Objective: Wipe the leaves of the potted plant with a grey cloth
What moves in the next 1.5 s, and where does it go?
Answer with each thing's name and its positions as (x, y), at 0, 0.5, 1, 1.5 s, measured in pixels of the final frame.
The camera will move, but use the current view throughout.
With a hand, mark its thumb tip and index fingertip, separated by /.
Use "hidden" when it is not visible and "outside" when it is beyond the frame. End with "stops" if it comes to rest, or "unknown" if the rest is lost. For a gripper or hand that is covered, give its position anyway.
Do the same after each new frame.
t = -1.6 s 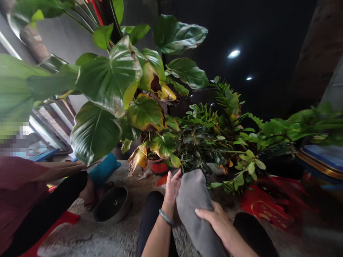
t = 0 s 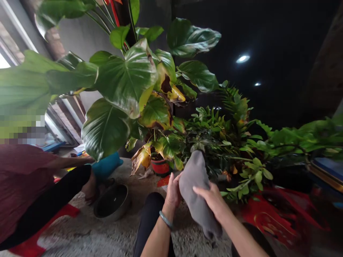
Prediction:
grey cloth: (197, 189) (191, 181) (198, 167) (230, 153)
right hand: (194, 186)/(195, 182) (190, 185)/(188, 180) (199, 174)/(198, 171) (229, 158)/(228, 156)

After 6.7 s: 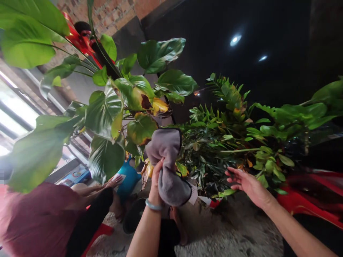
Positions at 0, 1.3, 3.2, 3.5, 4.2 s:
grey cloth: (168, 163) (207, 180) (193, 168) (201, 204) (193, 210)
left hand: (169, 163)/(167, 163) (212, 171)/(211, 171) (192, 166)/(192, 162) (201, 195)/(198, 190) (195, 203)/(196, 204)
right hand: (235, 170)/(228, 169) (238, 167)/(229, 171) (244, 165)/(232, 168) (242, 167)/(232, 168) (241, 170)/(232, 168)

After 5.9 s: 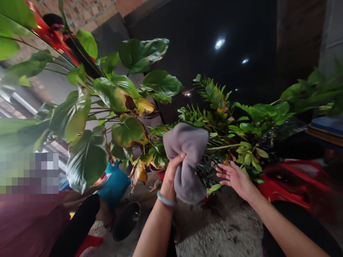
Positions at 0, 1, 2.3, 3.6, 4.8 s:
grey cloth: (187, 158) (199, 172) (176, 175) (186, 211) (210, 209)
left hand: (186, 154)/(189, 153) (201, 174)/(200, 164) (176, 173)/(176, 172) (186, 198)/(185, 199) (215, 207)/(214, 195)

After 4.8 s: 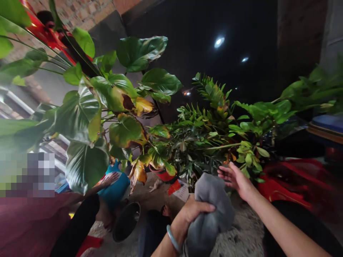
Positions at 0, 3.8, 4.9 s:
grey cloth: (210, 210) (183, 162) (195, 161)
left hand: (216, 208)/(214, 195) (182, 160)/(184, 158) (195, 160)/(195, 157)
right hand: (227, 163)/(219, 168) (237, 189)/(234, 175) (221, 167)/(213, 167)

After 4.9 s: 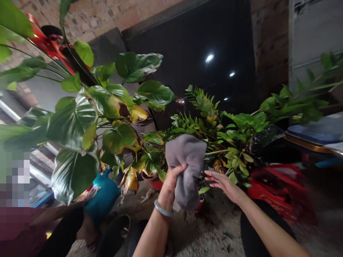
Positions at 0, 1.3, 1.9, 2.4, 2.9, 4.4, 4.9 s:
grey cloth: (186, 167) (189, 209) (171, 200) (187, 217) (190, 215) (189, 181) (167, 173)
left hand: (187, 166)/(187, 163) (189, 209)/(188, 194) (171, 201)/(171, 192) (184, 218)/(183, 204) (187, 212)/(187, 206) (193, 177)/(191, 172) (170, 173)/(168, 170)
right hand: (211, 173)/(204, 173) (217, 167)/(212, 175) (212, 176)/(214, 177) (210, 181)/(211, 177) (209, 180)/(208, 176) (215, 167)/(209, 173) (214, 169)/(208, 174)

